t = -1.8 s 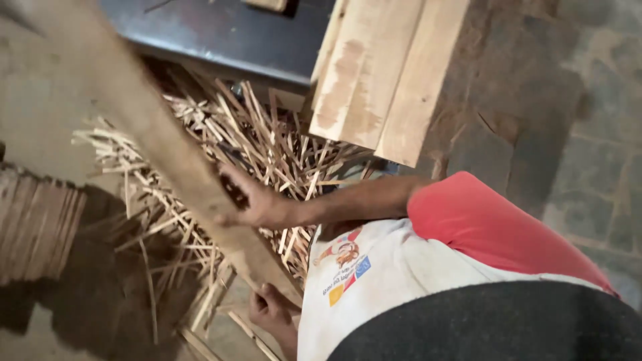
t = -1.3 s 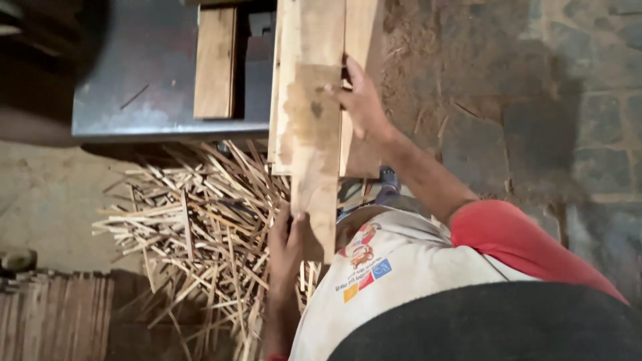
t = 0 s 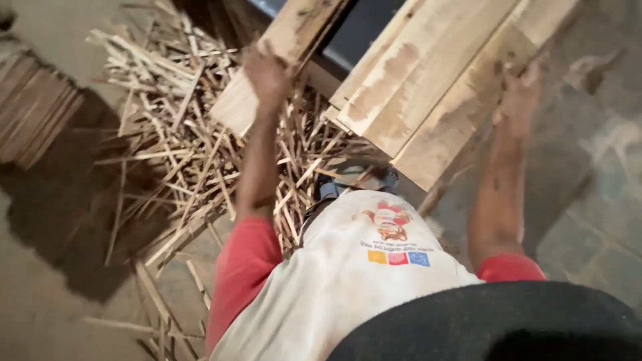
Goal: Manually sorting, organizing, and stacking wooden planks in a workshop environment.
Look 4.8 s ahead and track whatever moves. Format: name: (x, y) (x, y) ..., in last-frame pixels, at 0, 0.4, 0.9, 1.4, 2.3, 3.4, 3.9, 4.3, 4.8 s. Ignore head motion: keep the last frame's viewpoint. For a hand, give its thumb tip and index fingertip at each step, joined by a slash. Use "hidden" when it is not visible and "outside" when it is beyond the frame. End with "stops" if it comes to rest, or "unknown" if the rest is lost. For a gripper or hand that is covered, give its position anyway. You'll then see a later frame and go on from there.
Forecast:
wide pale plank with brown stain: (481, 90) (481, 82) (524, 24) stops
pale plank with black marks: (286, 45) (287, 42) (288, 92) (301, 103) (403, 69) outside (450, 22) stops
plank with dark wavy grain: hidden hidden hidden hidden outside outside outside (290, 39) (261, 84)
left hand: (297, 65)/(266, 39) (279, 90)/(253, 72) (250, 151)/(255, 155) (261, 195)/(272, 207) (358, 100)/(359, 118) (416, 113)/(399, 79) (405, 90)/(389, 63) (305, 58)/(271, 22) (273, 133)/(234, 106)
right hand: (511, 67)/(530, 51) (493, 58)/(507, 44) (528, 75)/(573, 61) (487, 75)/(516, 57) (448, 71)/(463, 49) outside outside unknown

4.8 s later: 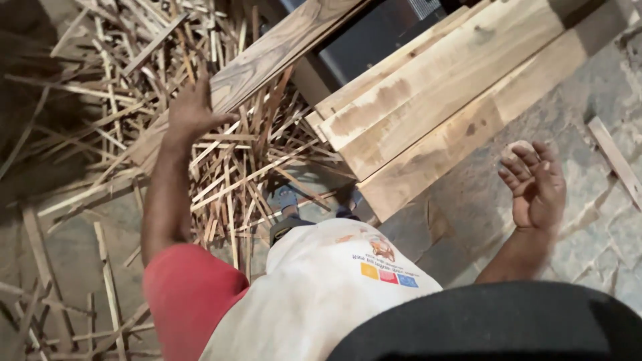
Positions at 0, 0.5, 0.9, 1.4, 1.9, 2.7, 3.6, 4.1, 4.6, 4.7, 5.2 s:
plank with dark wavy grain: (251, 68) (243, 104) (285, 109) (494, 129) (514, 115) (490, 128) (516, 134) stops
narrow plank with grey patch: hidden hidden hidden hidden hidden hidden (399, 32) (379, 34) (382, 64) (382, 66) (364, 81)
left hand: (240, 124)/(206, 72) (205, 206)/(196, 193) (238, 239)/(221, 227) (398, 186)/(354, 142) (476, 140)/(445, 113) (421, 160)/(415, 133) (398, 132)/(399, 124) (377, 53)/(370, 39) (378, 90)/(365, 58) (373, 96)/(360, 59) (333, 134)/(316, 93)
right hand: (546, 162)/(538, 146) (515, 145)/(540, 144) (471, 162)/(508, 159) (468, 165)/(497, 164) (466, 167)/(500, 164) (468, 163)/(501, 157) (478, 150)/(528, 142) (440, 158)/(469, 120) (472, 170)/(494, 139) (474, 171)/(496, 141) (475, 173)/(498, 144)

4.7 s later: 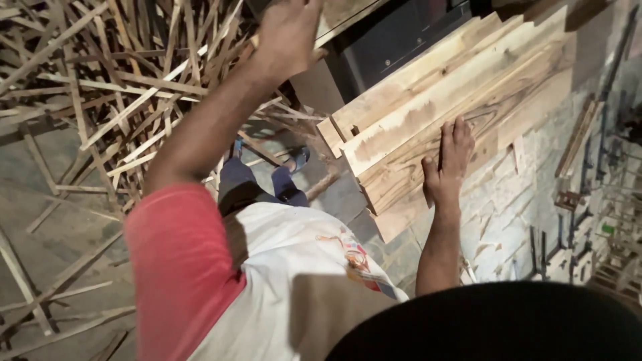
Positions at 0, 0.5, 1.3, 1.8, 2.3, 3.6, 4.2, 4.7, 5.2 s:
narrow plank with grey patch: (341, 15) (318, 34) (230, 79) (381, 94) (457, 106) (492, 107) (500, 102) stops
left hand: (324, 52)/outside (275, 98)/(251, 38) (134, 202)/(92, 170) (229, 201)/(202, 169) (332, 172)/(315, 150) (411, 151)/(417, 127) (402, 155)/(417, 119) (395, 145)/(405, 103) (350, 116)/(341, 77)
right hand: (425, 153)/(448, 122) (424, 155)/(448, 125) (424, 144)/(447, 118) (427, 131)/(465, 101) (430, 132)/(460, 98) (433, 129)/(457, 95) (434, 138)/(457, 103) (435, 142)/(462, 113) (435, 142)/(462, 114)

